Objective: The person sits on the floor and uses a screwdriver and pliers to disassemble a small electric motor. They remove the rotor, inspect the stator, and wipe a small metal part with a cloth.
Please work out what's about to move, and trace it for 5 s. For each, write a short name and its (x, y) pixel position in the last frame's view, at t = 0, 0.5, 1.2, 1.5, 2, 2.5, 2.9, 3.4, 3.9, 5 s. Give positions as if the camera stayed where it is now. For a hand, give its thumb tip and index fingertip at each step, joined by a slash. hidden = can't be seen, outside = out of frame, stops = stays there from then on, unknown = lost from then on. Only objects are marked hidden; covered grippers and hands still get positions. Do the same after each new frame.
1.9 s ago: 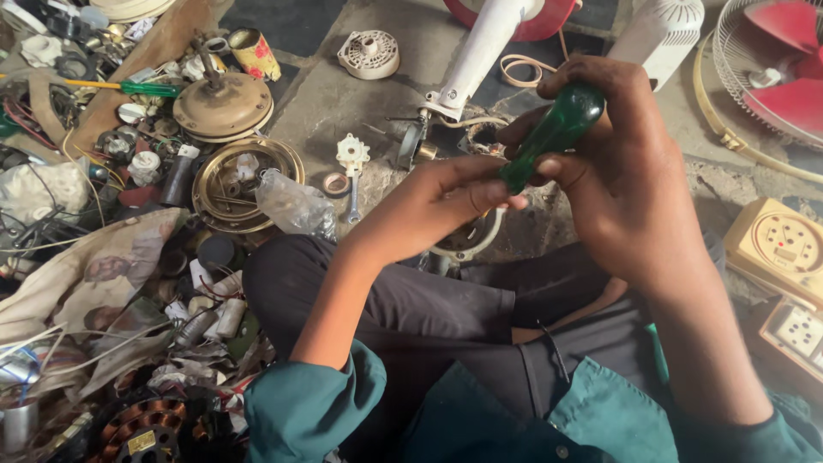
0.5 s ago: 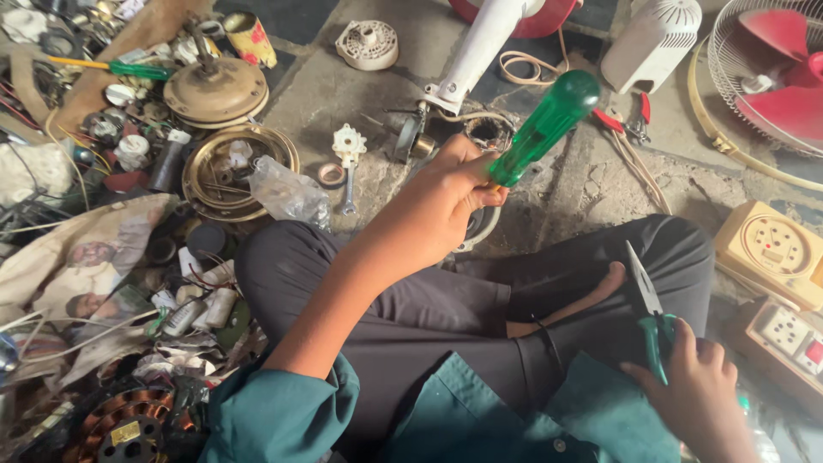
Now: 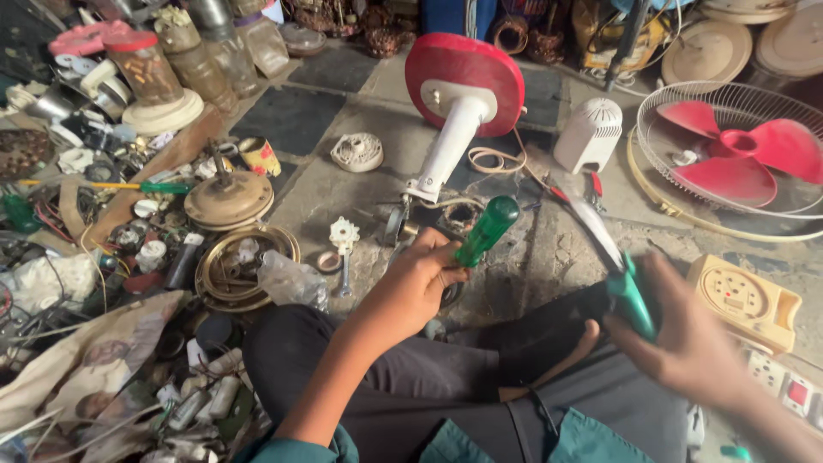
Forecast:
green-handled screwdriver: (478, 240) (496, 235) (496, 246) (495, 253) (489, 267) (368, 213) (314, 293) (393, 291) (620, 350) (490, 298)
teal-handled long-nose pliers: (621, 274) (634, 224) (717, 252) (721, 289) (704, 362) (694, 405) (655, 428) (655, 432) (658, 437) (616, 422)
round metal motor end cover: (447, 286) (447, 286) (447, 286) (447, 286) (447, 286) (447, 286) (447, 286) (447, 286) (447, 286) (570, 245)
left hand: (453, 268)/(477, 249) (468, 268)/(485, 244) (468, 275)/(473, 258) (461, 277)/(470, 261) (452, 288)/(451, 279) (374, 266)/(389, 260) (335, 321)/(351, 319) (385, 341)/(388, 316) (614, 378)/(610, 335) (491, 321)/(494, 322)
right hand: (617, 330)/(626, 280) (633, 257)/(638, 211) (638, 316)/(648, 273) (626, 330)/(628, 282) (639, 346)/(655, 282) (658, 444)/(680, 391) outside/(670, 407) outside/(675, 417) (647, 459)/(665, 392) (584, 238)/(582, 219)

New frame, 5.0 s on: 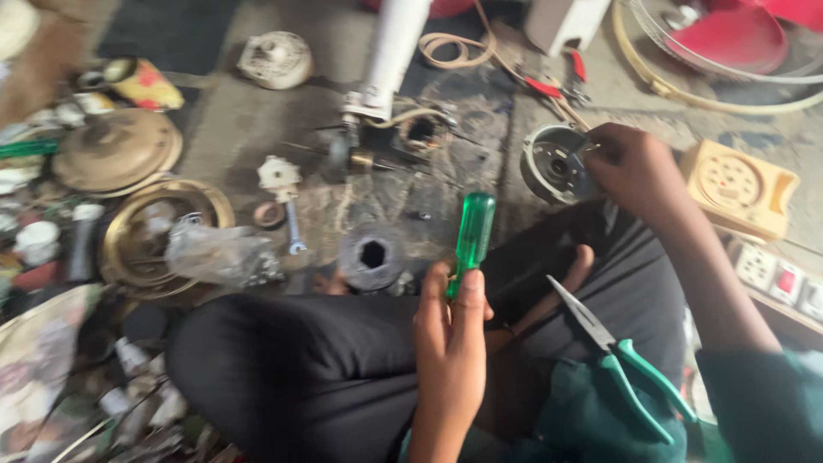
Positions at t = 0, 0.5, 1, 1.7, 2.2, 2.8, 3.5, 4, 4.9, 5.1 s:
green-handled screwdriver: (471, 251) (479, 190) (634, 179) (643, 171) (637, 162) (630, 149) (625, 153) (653, 151) (663, 165) (648, 165)
teal-handled long-nose pliers: (615, 354) (615, 354) (612, 361) (603, 369) (602, 372) (604, 363) (682, 315) (743, 278) (733, 259) (735, 259)
round metal motor end cover: (561, 165) (528, 174) stops
left hand: (474, 281)/(477, 277) (505, 195)/(475, 196) (630, 190)/(629, 166) (638, 181)/(642, 159) (636, 172)/(634, 152) (630, 158)/(628, 136) (622, 159)/(623, 144) (646, 152)/(648, 140) (654, 182)/(655, 150) (640, 181)/(643, 149)
right hand: (576, 153)/(572, 127) (550, 164)/(561, 161) (590, 383)/(624, 333) (619, 394)/(637, 360) (637, 396)/(644, 365) (670, 371)/(674, 341) (697, 271)/(707, 244) (709, 327)/(740, 309) (704, 298)/(738, 281) (708, 302)/(738, 282)

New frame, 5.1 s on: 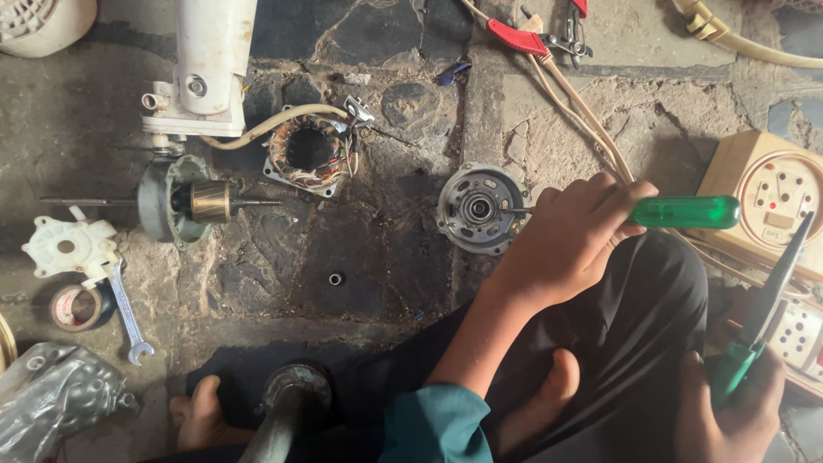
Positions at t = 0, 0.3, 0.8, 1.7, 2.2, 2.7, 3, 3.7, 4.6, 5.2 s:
green-handled screwdriver: (656, 212) (653, 208) (635, 199) (631, 211) (664, 225) (435, 110) (416, 174) (471, 335) (480, 329) (484, 328)
teal-handled long-nose pliers: (748, 345) (748, 346) (745, 347) outside (680, 366) (689, 366) (687, 368) (688, 382) (698, 390) (697, 392)
left hand: (639, 232)/(651, 188) (636, 228)/(641, 190) (624, 215)/(627, 187) (629, 227)/(635, 199) (660, 244)/(663, 216) (460, 139)/(460, 111) (454, 190)/(426, 169) (509, 292)/(488, 280) (485, 314)/(488, 280) (486, 309)/(493, 278)
right hand: (694, 365)/(734, 342) (694, 362)/(736, 342) (694, 363)/(729, 346) (745, 395)/(766, 370) (641, 386)/(687, 367) (645, 386)/(691, 375) (649, 384)/(686, 385) (645, 394)/(683, 391) (655, 405)/(693, 393) (654, 405)/(692, 397)

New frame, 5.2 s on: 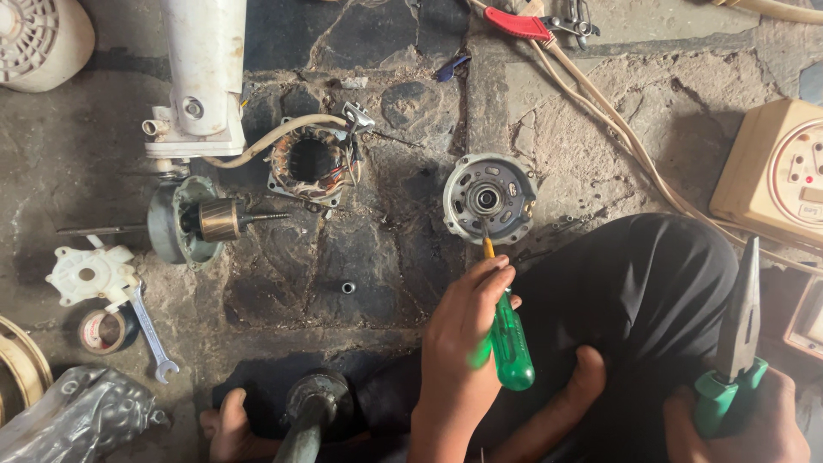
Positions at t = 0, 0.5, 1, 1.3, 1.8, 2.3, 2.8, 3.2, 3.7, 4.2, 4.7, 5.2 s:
green-handled screwdriver: (504, 322) (497, 315) (479, 224) (479, 206) (496, 210) (434, 180) (452, 186) (451, 186) (449, 189) (449, 193) (475, 214) (406, 179)
teal-handled long-nose pliers: (733, 373) (731, 370) (696, 333) (645, 312) (707, 277) (677, 315) (679, 324) (681, 329) (680, 325) (679, 324) (538, 372) (673, 352)
left hand: (505, 302)/(510, 270) (500, 299)/(504, 262) (488, 224)/(496, 208) (484, 223)/(494, 201) (507, 215)/(516, 187) (463, 192)/(462, 168) (472, 198)/(475, 177) (470, 198)/(476, 178) (468, 198)/(473, 179) (472, 204)/(476, 182) (479, 215)/(492, 195) (435, 187)/(430, 160)
right hand: (687, 389)/(728, 379) (683, 387)/(725, 377) (659, 356)/(711, 340) (642, 336)/(670, 286) (723, 308)/(767, 263) (666, 351)/(699, 315) (669, 354)/(702, 324) (670, 355)/(704, 329) (669, 352)/(703, 322) (669, 350)/(701, 323) (594, 353)/(647, 336) (683, 380)/(716, 355)

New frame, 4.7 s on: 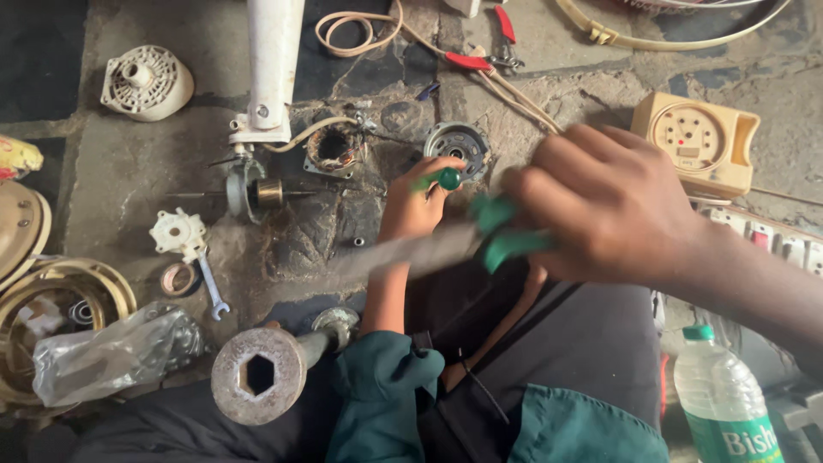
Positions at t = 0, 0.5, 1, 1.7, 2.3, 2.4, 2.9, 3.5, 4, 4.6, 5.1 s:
green-handled screwdriver: (449, 179) (398, 153) (398, 138) (383, 119) (362, 387) (361, 385) (363, 372) (373, 279) (383, 202) (401, 120) (423, 133)
teal-handled long-nose pliers: (482, 235) (604, 267) (615, 324) (568, 327) hidden hidden hidden (589, 331) (589, 331) (589, 331) (572, 342)
round metal motor end cover: (455, 150) (455, 150) (455, 150) (463, 157) (587, 425) (587, 426) (571, 407) (467, 292) (458, 192) (470, 176) (470, 176)
left hand: (452, 180)/(459, 162) (418, 157)/(414, 140) (420, 140)/(403, 144) (417, 137)/(410, 157) (439, 410)/(431, 376) (446, 409)/(445, 381) (453, 392)/(449, 373) (410, 285)/(404, 266) (402, 198)/(400, 211) (417, 136)/(407, 114) (440, 146)/(425, 130)
right hand: (522, 230)/(545, 201) (621, 294)/(635, 263) (613, 345)/(630, 313) (595, 371)/(582, 289) outside/(692, 278) outside/(679, 278) outside/(650, 266) (524, 308)/(494, 215) (468, 174)/(447, 140) (597, 297)/(610, 232) (586, 379)/(603, 333)

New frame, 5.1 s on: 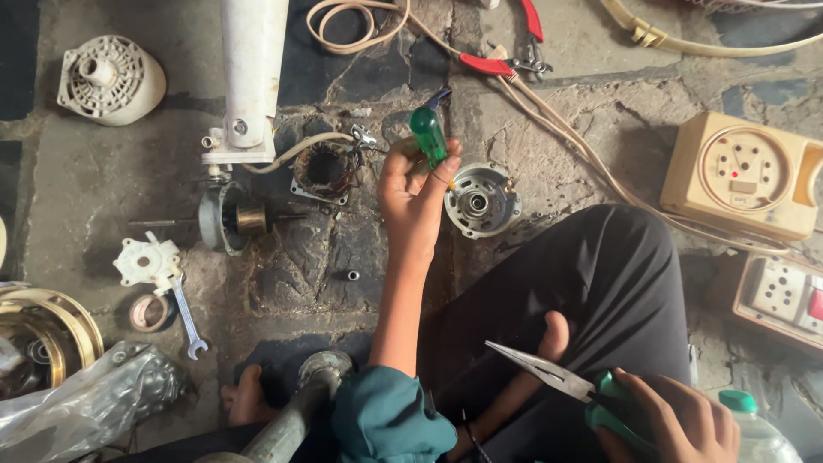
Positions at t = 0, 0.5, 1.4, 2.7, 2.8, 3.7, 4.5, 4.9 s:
green-handled screwdriver: (433, 145) (441, 148) (476, 165) (526, 144) (526, 144) (464, 156) (482, 159) (426, 123)
teal-handled long-nose pliers: (594, 395) (594, 397) (648, 154) (660, 291) (659, 292) (654, 291) (750, 99) (753, 224)
left hand: (453, 161)/(436, 142) (461, 166)/(444, 148) (486, 182)/(478, 164) (542, 166)/(519, 144) (542, 166)/(519, 145) (486, 178)/(464, 159) (499, 180)/(479, 160) (456, 149)/(428, 124)
right hand: (603, 423)/(626, 377) (604, 429)/(628, 382) (634, 213)/(651, 167) (627, 309)/(665, 271) (626, 308)/(664, 271) (627, 309)/(665, 277) (623, 210)/(642, 154) (728, 270)/(754, 237)

